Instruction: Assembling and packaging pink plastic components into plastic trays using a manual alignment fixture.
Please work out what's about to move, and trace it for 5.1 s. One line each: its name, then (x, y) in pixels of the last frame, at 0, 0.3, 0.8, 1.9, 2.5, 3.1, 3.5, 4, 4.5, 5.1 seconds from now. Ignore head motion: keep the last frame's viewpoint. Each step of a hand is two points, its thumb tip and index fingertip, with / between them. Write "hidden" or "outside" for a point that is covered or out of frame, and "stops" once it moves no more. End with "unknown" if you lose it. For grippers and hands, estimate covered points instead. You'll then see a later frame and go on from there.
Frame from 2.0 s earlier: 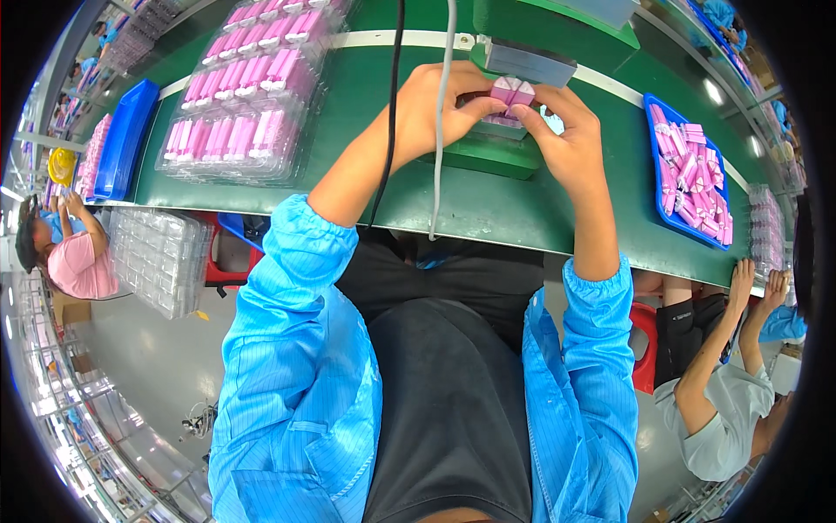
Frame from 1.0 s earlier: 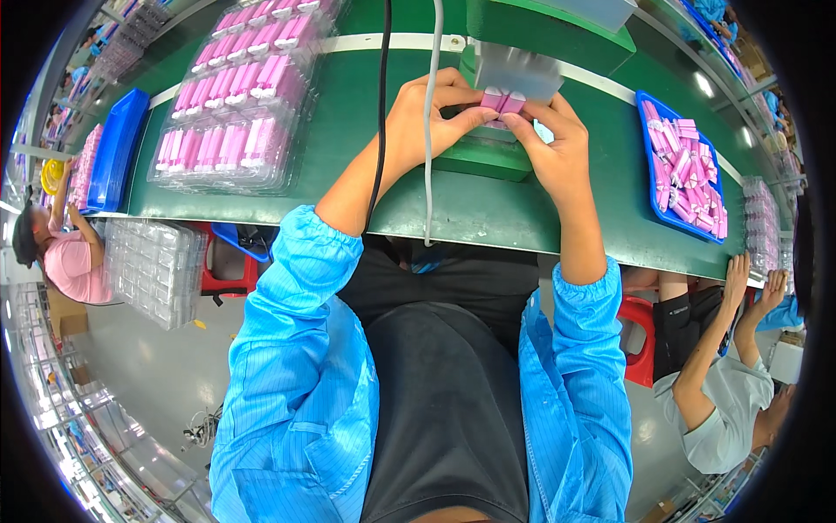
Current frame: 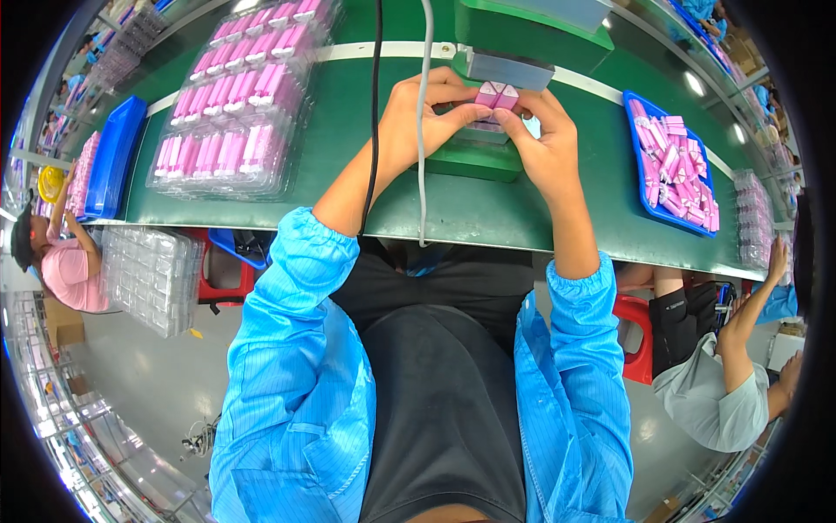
pink and white plastic component: (495, 99) (532, 102) (676, 138) hidden hidden hidden hidden hidden hidden hidden
pink and white plastic component: hidden hidden hidden (482, 86) (490, 102) (488, 121) (493, 107) (488, 117) (491, 103) (682, 131)
left hand: (483, 115)/(480, 99) (439, 114)/(437, 85) (173, 155)/(163, 144) (488, 100)/(480, 82) (477, 117)/(476, 98) (477, 120)/(478, 105) (480, 118)/(478, 104) (477, 119)/(476, 105) (479, 120)/(478, 105) (182, 117)/(176, 104)
right hand: (497, 115)/(503, 96) (541, 107)/(544, 92) (670, 136)/(686, 132) (515, 104)/(517, 86) (496, 116)/(496, 99) (493, 121)/(495, 107) (493, 122)/(495, 106) (494, 121)/(494, 105) (493, 121)/(496, 108) (677, 132)/(687, 129)

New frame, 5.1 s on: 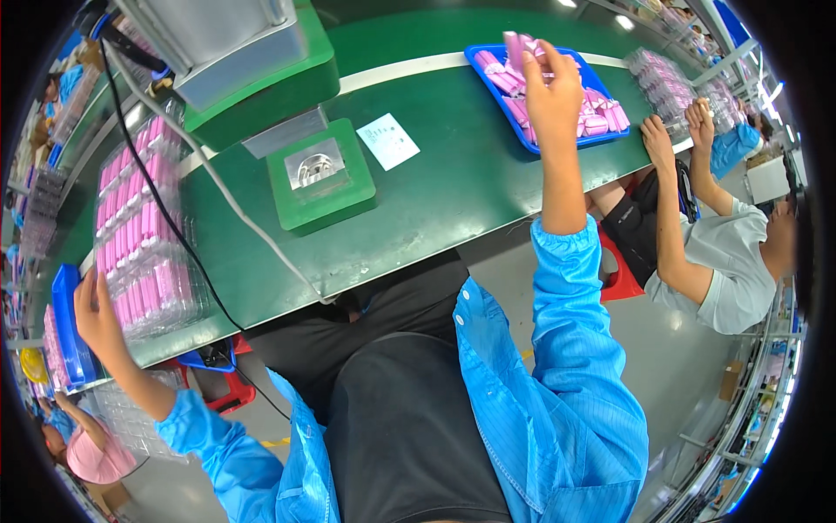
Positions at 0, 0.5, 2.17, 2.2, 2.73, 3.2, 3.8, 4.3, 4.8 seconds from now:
pink and white plastic component: hidden hidden (318, 147) (318, 147) (319, 157) (320, 158) (313, 139) (531, 58) hidden
left hand: (103, 283)/(94, 274) (111, 308)/(98, 301) (317, 165)/(305, 145) (316, 164)/(305, 145) (312, 167)/(309, 150) (313, 168)/(308, 151) (295, 164)/(287, 144) (127, 249)/(118, 240) (138, 242)/(124, 238)
right hand: (519, 57)/(530, 47) (435, 120)/(434, 98) (330, 161)/(323, 140) (330, 161)/(323, 140) (329, 162)/(326, 146) (328, 164)/(325, 146) (312, 156)/(315, 135) (531, 52)/(545, 48) (454, 91)/(454, 80)

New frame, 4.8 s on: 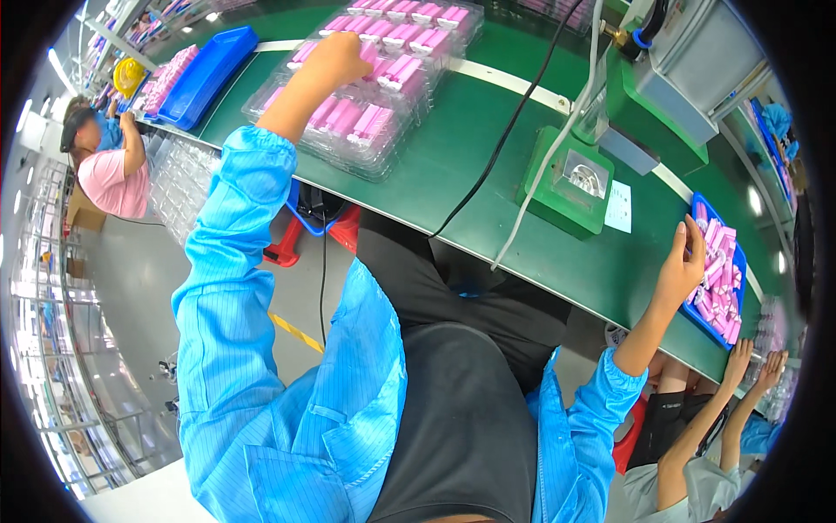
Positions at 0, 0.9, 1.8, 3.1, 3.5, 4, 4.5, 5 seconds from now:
pink and white plastic component: (367, 55) (601, 163) (598, 170) (599, 171) (676, 206) hidden hidden hidden
pink and white plastic component: hidden hidden hidden hidden hidden hidden (351, 59) (555, 106)
left hand: (370, 70)/(357, 54) (599, 188)/(594, 160) (589, 180)/(587, 167) (588, 178)/(589, 165) (476, 85)/(467, 60) (380, 53)/(365, 53) (350, 60)/(338, 51) (567, 133)/(558, 122)
right hand: (684, 227)/(688, 219) (621, 191)/(627, 175) (599, 187)/(605, 172) (597, 184)/(606, 171) (683, 213)/(686, 208) (717, 262)/(736, 261) (660, 227)/(672, 213) (643, 205)/(654, 189)

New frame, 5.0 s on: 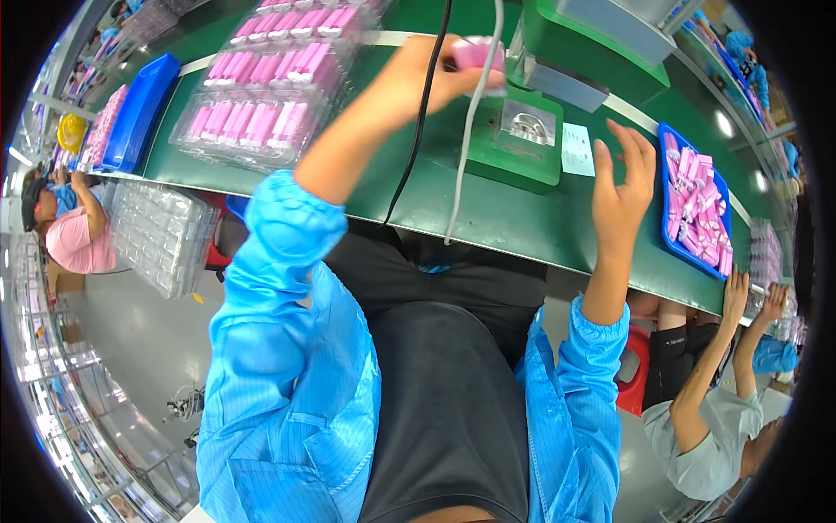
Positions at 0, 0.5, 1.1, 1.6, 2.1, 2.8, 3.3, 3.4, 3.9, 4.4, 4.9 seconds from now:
pink and white plastic component: (478, 56) (536, 108) (538, 117) (537, 114) (538, 114) (529, 127) (579, 116) (647, 140) hidden hidden hidden
pink and white plastic component: hidden hidden hidden hidden hidden hidden hidden hidden hidden (313, 47) (440, 55)
left hand: (496, 82)/(485, 73) (545, 132)/(545, 100) (528, 127)/(525, 111) (525, 128)/(522, 111) (522, 129)/(522, 114) (521, 128)/(520, 113) (430, 67)/(422, 43) (338, 33)/(332, 19) (312, 65)/(293, 62) (319, 37)/(302, 36) (424, 48)/(424, 47)
right hand: (601, 145)/(611, 126) (547, 126)/(551, 104) (541, 132)/(548, 115) (538, 133)/(547, 118) (538, 134)/(547, 120) (537, 132)/(543, 116) (591, 122)/(589, 113) (652, 146)/(649, 141) (667, 188)/(676, 179) (582, 176)/(586, 162) (571, 173)/(574, 157)

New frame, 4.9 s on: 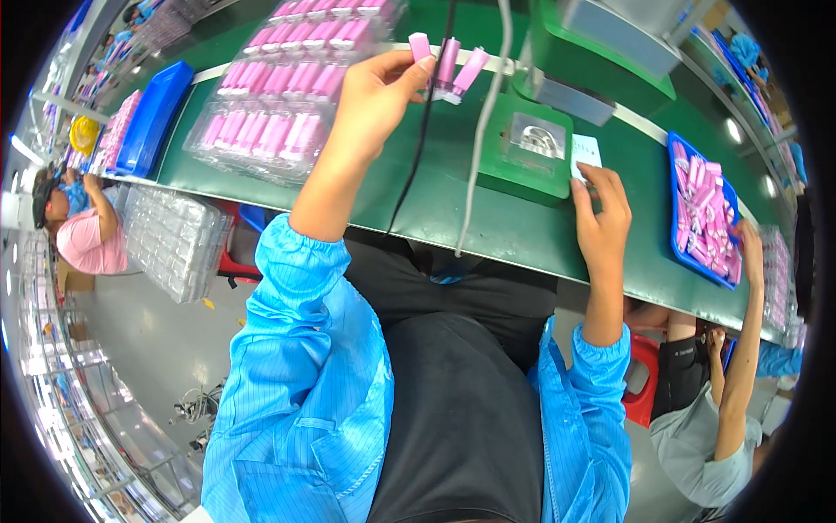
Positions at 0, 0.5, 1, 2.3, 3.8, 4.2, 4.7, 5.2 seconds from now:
pink and white plastic component: (447, 68) (544, 118) (541, 125) (545, 124) (542, 126) (556, 124) hidden hidden
left hand: (431, 61)/(431, 59) (536, 120)/(535, 105) (531, 136)/(529, 117) (531, 138)/(533, 118) (530, 139)/(534, 121) (524, 128)/(517, 97) (295, 54)/(287, 45) (253, 85)/(240, 72)
right hand: (578, 183)/(582, 167) (553, 130)/(551, 107) (548, 141)/(550, 123) (546, 143)/(551, 131) (546, 146)/(549, 130) (567, 138)/(574, 122) (703, 225)/(711, 219) (693, 212)/(701, 200)

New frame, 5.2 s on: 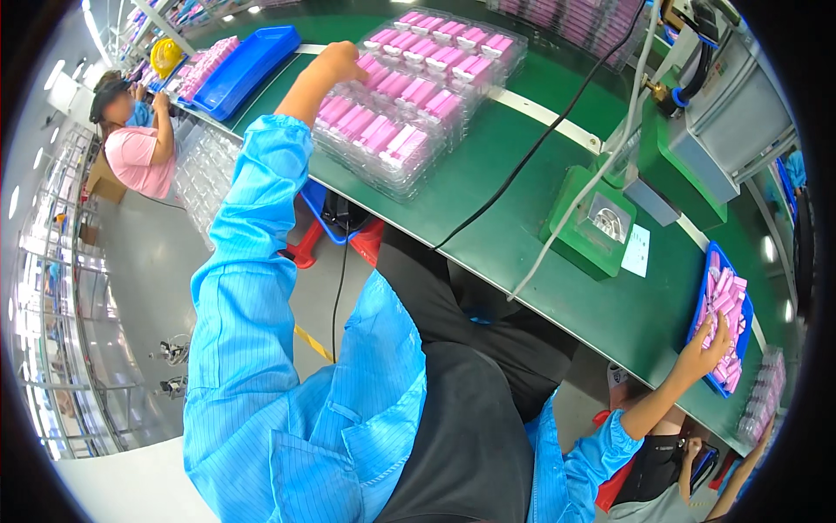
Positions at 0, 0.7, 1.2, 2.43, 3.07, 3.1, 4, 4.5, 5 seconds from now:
pink and white plastic component: (370, 69) (606, 186) (619, 206) (604, 220) (713, 277) (720, 284) hidden hidden hidden
pink and white plastic component: hidden hidden (379, 72) (379, 72) hidden hidden (355, 61) (350, 28) (614, 199)
left hand: (363, 76)/(353, 59) (614, 209)/(610, 184) (608, 220)/(610, 195) (598, 220)/(603, 205) (486, 102)/(487, 86) (456, 77)/(456, 63) (357, 63)/(343, 48) (353, 29)/(340, 30) (613, 198)/(612, 185)
right hand: (712, 318)/(721, 310) (640, 244)/(649, 228) (621, 216)/(628, 200) (610, 227)/(615, 215) (710, 285)/(714, 279) (715, 291)/(719, 287) (680, 293)/(688, 282) (654, 285)/(661, 273) (629, 232)/(636, 212)

